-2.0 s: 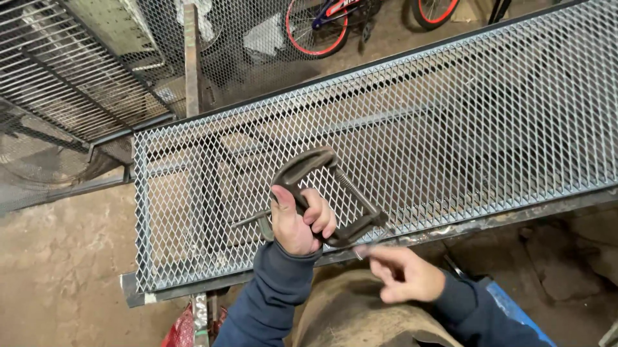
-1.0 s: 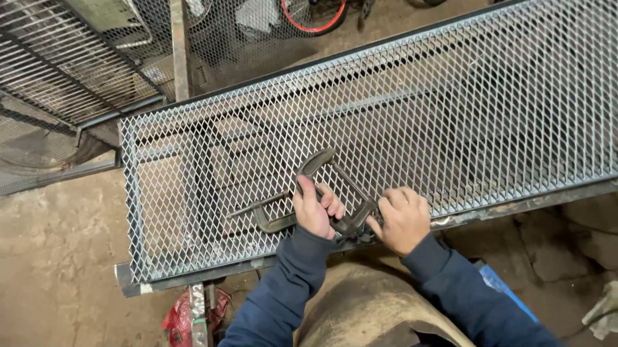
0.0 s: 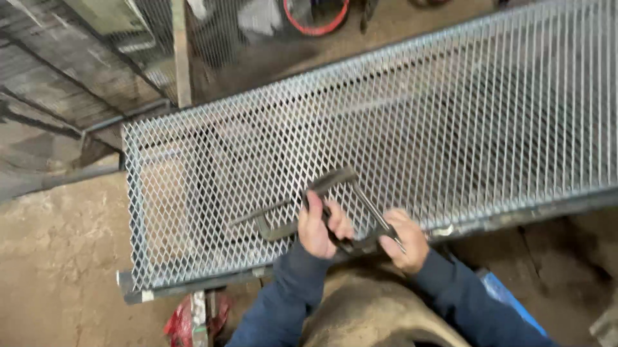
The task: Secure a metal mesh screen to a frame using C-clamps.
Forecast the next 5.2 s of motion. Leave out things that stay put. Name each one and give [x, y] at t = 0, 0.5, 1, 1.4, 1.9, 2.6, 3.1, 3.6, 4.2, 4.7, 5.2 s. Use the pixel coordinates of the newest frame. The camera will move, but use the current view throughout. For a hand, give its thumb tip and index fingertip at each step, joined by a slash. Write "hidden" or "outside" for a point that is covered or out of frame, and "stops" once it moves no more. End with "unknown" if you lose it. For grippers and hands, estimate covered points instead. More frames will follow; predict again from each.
dark steel C-clamp: [350, 210] [367, 213] [341, 206] [400, 256] [347, 219] [351, 215] [393, 205] [402, 197] [401, 195] [398, 186] [384, 181]
left hand: [302, 189]/[325, 223] [349, 226]/[365, 222] [303, 196]/[325, 225] [405, 283]/[410, 235] [302, 196]/[342, 210] [308, 186]/[334, 206] [346, 165]/[372, 197] [347, 158]/[403, 149] [347, 147]/[406, 141] [350, 134]/[411, 132] [328, 138]/[391, 138]
right hand: [384, 239]/[383, 230] [401, 198]/[386, 222] [399, 214]/[381, 222] [409, 234]/[400, 259] [401, 240]/[388, 271] [419, 235]/[409, 222] [480, 291]/[426, 262] [532, 297]/[450, 247] [515, 311]/[437, 255] [491, 308]/[424, 252] [506, 289]/[420, 248]

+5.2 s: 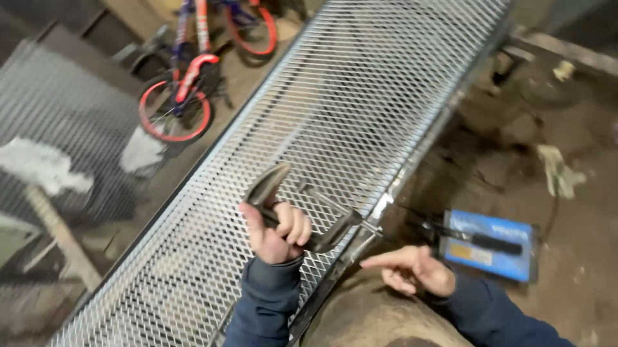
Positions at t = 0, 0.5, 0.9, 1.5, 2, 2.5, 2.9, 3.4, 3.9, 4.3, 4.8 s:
dark steel C-clamp: [303, 212] [290, 242] [296, 289] outside outside outside outside [283, 338] [268, 322] [272, 321] [267, 327]
left hand: [237, 208]/[287, 176] [229, 285]/[281, 285] outside/[294, 315] outside outside outside outside outside [290, 345]/[302, 324] [292, 346]/[297, 337] outside/[299, 339]
right hand: [441, 233]/[371, 243] [418, 192]/[365, 226] [387, 192]/[364, 240] [356, 259]/[340, 307] [343, 322]/outside [321, 320]/outside outside outside [263, 336]/[256, 346] [257, 328]/[259, 321] [201, 312]/[241, 285]

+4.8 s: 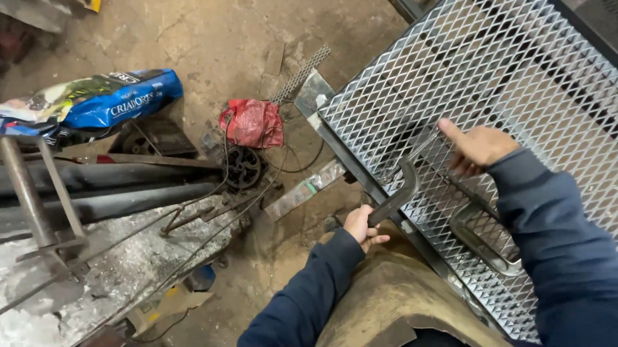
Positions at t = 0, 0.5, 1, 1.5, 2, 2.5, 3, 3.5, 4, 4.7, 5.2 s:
dark steel C-clamp: [400, 191] [407, 198] [417, 205] [418, 205] [419, 206] [416, 201] [418, 203] [417, 203] [417, 203] [411, 205] [399, 211]
left hand: [369, 210]/[376, 216] [371, 213]/[377, 217] [375, 212]/[377, 217] [375, 211]/[381, 216] [380, 210]/[385, 214] [377, 208]/[383, 212] [378, 208]/[383, 212] [379, 208]/[383, 213] [378, 208]/[384, 212] [379, 207]/[383, 215] [368, 196]/[380, 195]
right hand: [443, 124]/[456, 167] [448, 165]/[435, 152] [472, 182]/[475, 175] [471, 145]/[474, 141] [495, 174]/[479, 168] [490, 146]/[480, 143] [484, 190]/[462, 180] [481, 164]/[465, 157] [472, 168]/[459, 157] [470, 189]/[464, 181] [454, 200]/[429, 188]

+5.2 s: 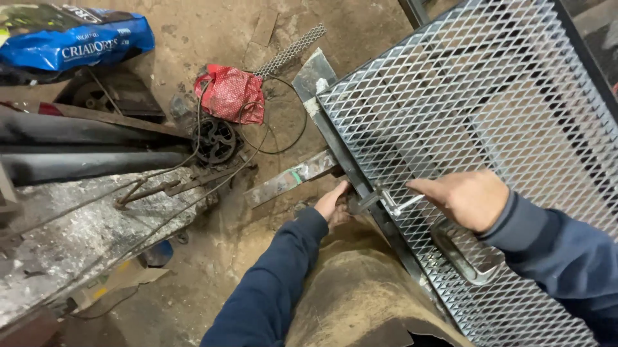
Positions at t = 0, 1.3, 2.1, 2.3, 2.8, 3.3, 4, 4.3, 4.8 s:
dark steel C-clamp: [373, 200] [376, 177] [378, 176] [375, 177] [376, 175] [375, 182] [379, 175] stops
left hand: [342, 183]/[353, 184] [376, 186]/[361, 188] [374, 181]/[359, 187] [373, 182]/[358, 188] [375, 182]/[361, 185] [376, 183]/[364, 184] stops
right hand: [432, 193]/[410, 179] [398, 160]/[401, 124] [414, 172]/[438, 162] [431, 179]/[434, 180] [402, 166]/[407, 156] [402, 172]/[397, 156] [403, 168]/[428, 158] [425, 186]/[403, 164] [403, 165]/[382, 149]

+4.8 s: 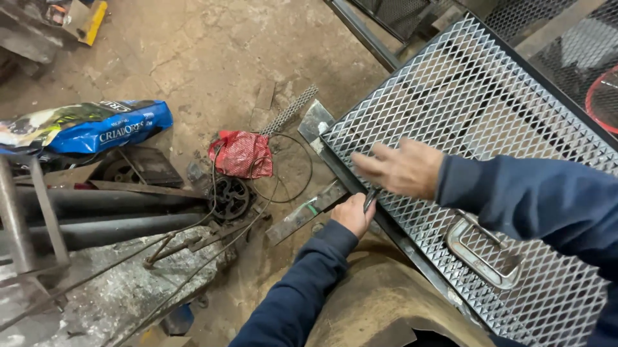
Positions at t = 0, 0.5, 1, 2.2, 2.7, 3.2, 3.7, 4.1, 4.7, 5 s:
right hand: [384, 179]/[363, 167] [379, 210]/[371, 203] [416, 167]/[395, 143] [424, 216]/[420, 208] [422, 210]/[417, 205] [421, 190]/[424, 186] [393, 199]/[384, 193] [421, 214]/[426, 205] [377, 194]/[365, 175] [397, 192]/[376, 192]

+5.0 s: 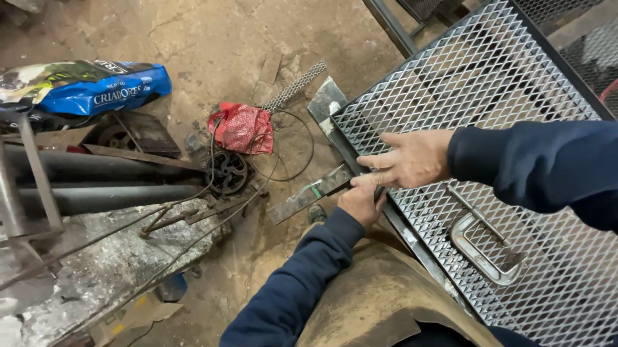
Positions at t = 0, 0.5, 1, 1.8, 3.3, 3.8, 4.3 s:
dark steel C-clamp: [380, 191] [384, 181] [390, 178] [386, 194] hidden hidden hidden
greenish steel C-clamp: [487, 243] [487, 243] [487, 243] [487, 243] [504, 283] hidden hidden
left hand: [385, 195]/[376, 184] [386, 192]/[373, 191] [391, 190]/[378, 190] [392, 203]/[379, 200] [440, 248]/[453, 239] unknown
right hand: [406, 182]/[384, 180] [412, 170]/[406, 158] [396, 173]/[420, 159] [389, 184]/[393, 192] outside outside outside

